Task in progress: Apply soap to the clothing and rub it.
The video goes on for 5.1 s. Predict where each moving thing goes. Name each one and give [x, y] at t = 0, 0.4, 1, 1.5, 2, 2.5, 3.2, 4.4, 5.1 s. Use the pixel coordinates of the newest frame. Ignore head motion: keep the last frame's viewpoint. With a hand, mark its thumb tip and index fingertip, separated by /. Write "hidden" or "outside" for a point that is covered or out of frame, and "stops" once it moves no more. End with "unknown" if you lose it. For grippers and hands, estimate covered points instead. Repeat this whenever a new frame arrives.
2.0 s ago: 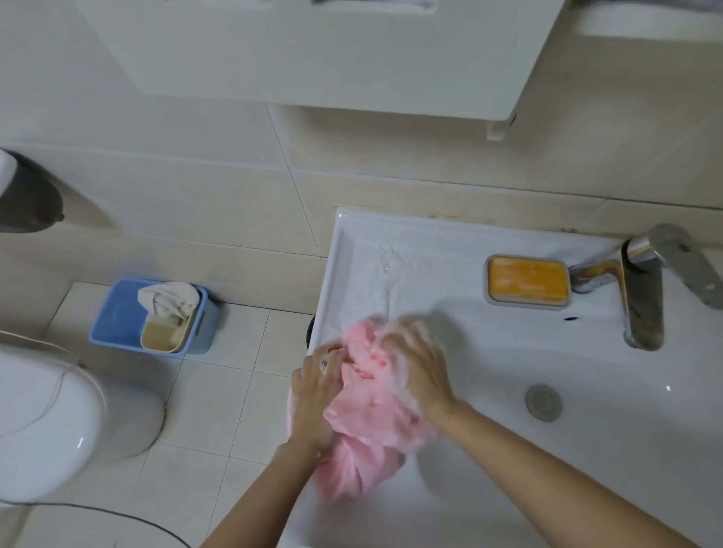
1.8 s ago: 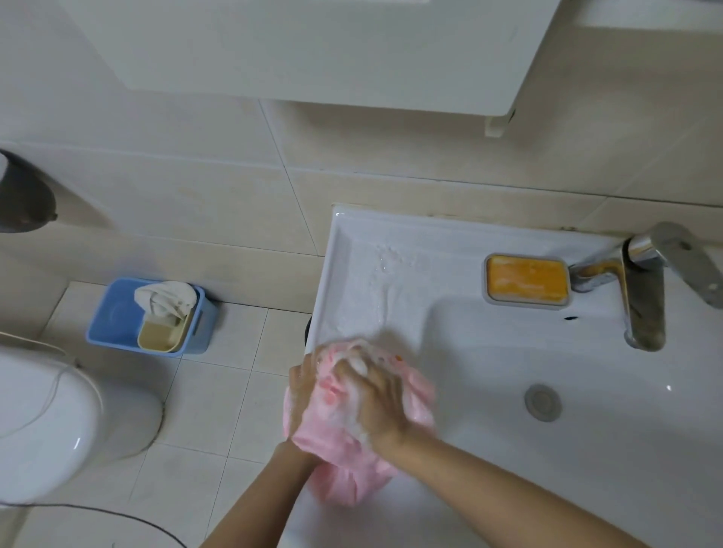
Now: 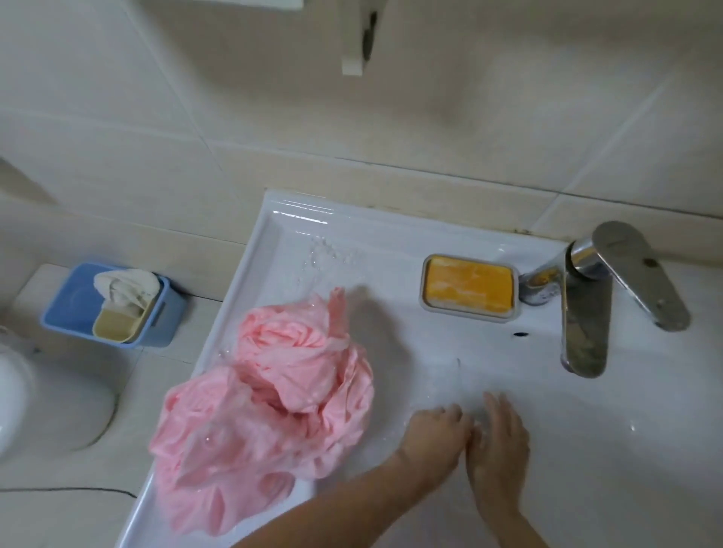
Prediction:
pink garment: [265, 409] [285, 397] [296, 378] [291, 413] [304, 383] [291, 358] [296, 359] [302, 370] [287, 383]

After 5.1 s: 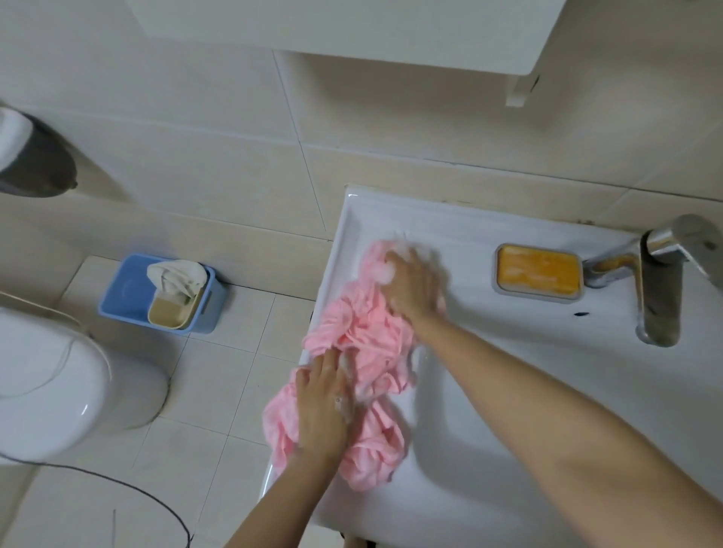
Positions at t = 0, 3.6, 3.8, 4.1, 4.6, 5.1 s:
pink garment: [356, 362] hidden [370, 348] [376, 348] [365, 378] [365, 368]

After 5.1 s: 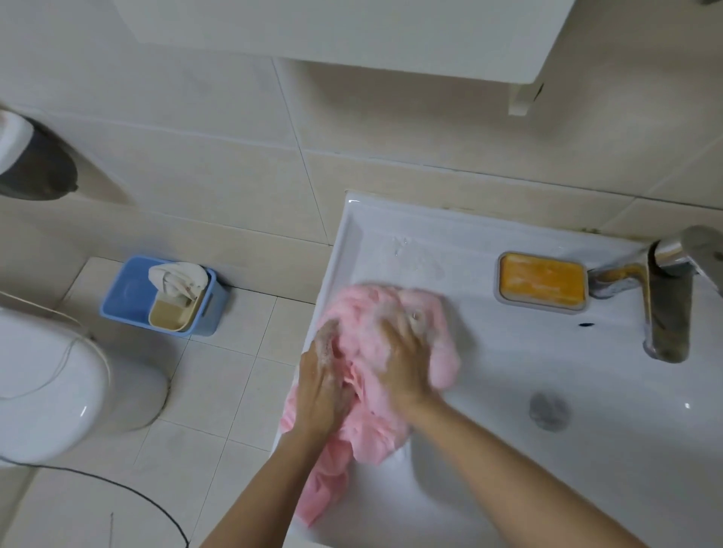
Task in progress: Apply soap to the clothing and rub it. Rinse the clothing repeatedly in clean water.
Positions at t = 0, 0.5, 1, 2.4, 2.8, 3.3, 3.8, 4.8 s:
pink garment: [364, 379] [365, 377] [361, 372] [367, 372] [366, 366] [367, 376] [374, 376] [523, 406]
left hand: [354, 369]/[331, 326] [336, 378]/[337, 350] [351, 363]/[344, 348] [342, 380]/[345, 347] [347, 383]/[350, 355] [380, 368]/[356, 306] [393, 385]/[358, 323] [533, 448]/[515, 362]
right hand: [356, 360]/[362, 326] [389, 304]/[373, 277] [386, 279]/[399, 265] [377, 316]/[372, 314] [391, 325]/[370, 253] [390, 308]/[379, 303] [391, 292]/[401, 269] [565, 435]/[557, 390]

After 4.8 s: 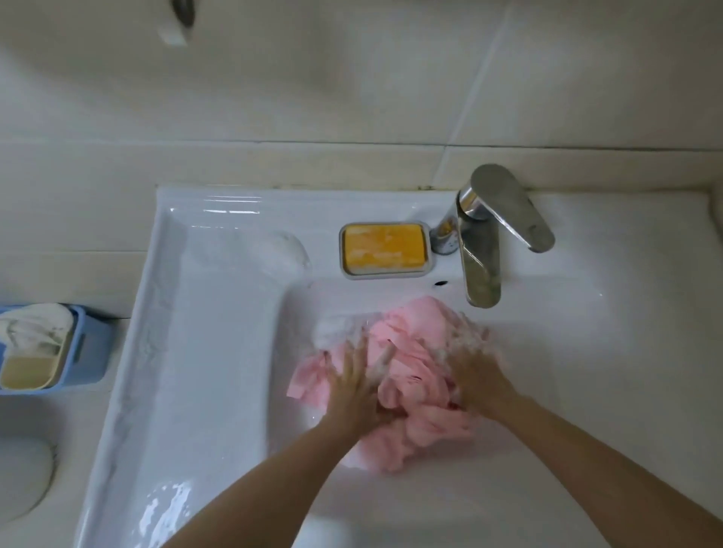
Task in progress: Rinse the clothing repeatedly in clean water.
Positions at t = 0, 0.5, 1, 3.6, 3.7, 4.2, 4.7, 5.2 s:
pink garment: [401, 379] [415, 384] [429, 389] [434, 374] [428, 372] [432, 400] [430, 390] [444, 372]

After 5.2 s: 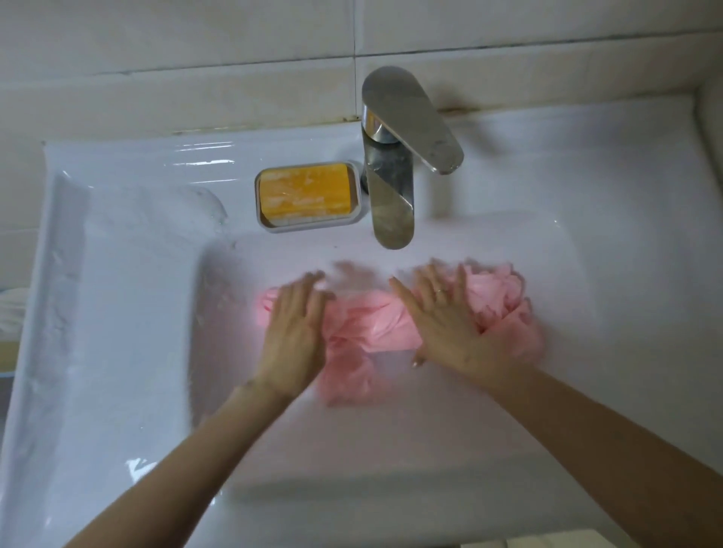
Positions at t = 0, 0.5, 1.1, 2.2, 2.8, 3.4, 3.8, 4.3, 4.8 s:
pink garment: [390, 325] [357, 332] [397, 330] [385, 338] [387, 339] [373, 355] [380, 324] [378, 371] [371, 345]
left hand: [307, 339]/[326, 305] [361, 388]/[344, 340] [366, 333]/[353, 287] [370, 342]/[365, 331] [372, 345]/[347, 278] [366, 351]/[358, 328] [372, 376]/[380, 310] [363, 347]/[364, 326] [359, 291]/[347, 270]
right hand: [416, 359]/[400, 276] [344, 363]/[331, 303] [455, 349]/[446, 304] [383, 342]/[384, 318] [437, 282]/[453, 277] [375, 307]/[378, 315] [424, 323]/[409, 286] [381, 330]/[382, 322] [402, 296]/[393, 300]

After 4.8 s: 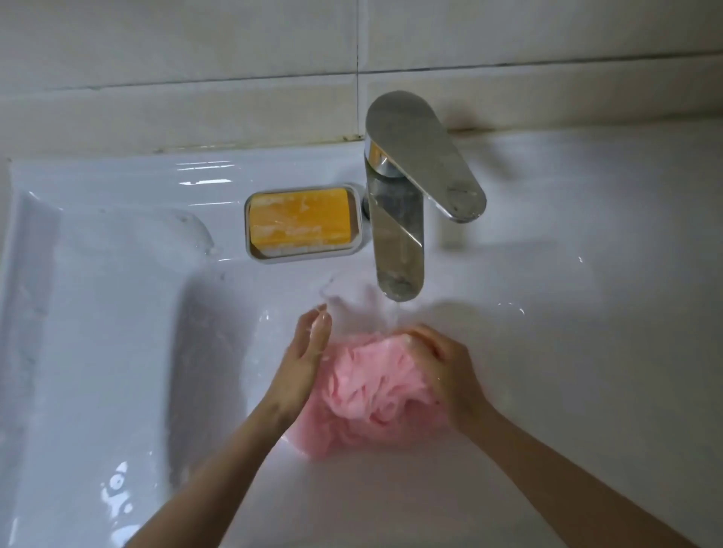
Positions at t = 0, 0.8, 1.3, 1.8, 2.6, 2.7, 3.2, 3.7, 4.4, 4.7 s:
pink garment: [371, 390] [367, 374] [377, 408] [367, 372] [366, 383] [363, 375] [364, 395] [355, 371] [371, 384] [369, 398]
left hand: [358, 331]/[346, 303] [356, 336]/[353, 326] [364, 396]/[358, 354] [378, 337]/[367, 340] [339, 348]/[315, 328] [365, 342]/[346, 332] [374, 454]/[363, 375] [360, 348]/[349, 336] [362, 417]/[357, 364] [358, 375]/[355, 368]
right hand: [405, 335]/[396, 336] [380, 313]/[384, 319] [369, 381]/[380, 351] [398, 304]/[393, 309] [378, 319]/[387, 316] [385, 302]/[388, 322] [371, 386]/[381, 358] [395, 309]/[395, 319] [369, 386]/[383, 359] [377, 357]/[382, 353]

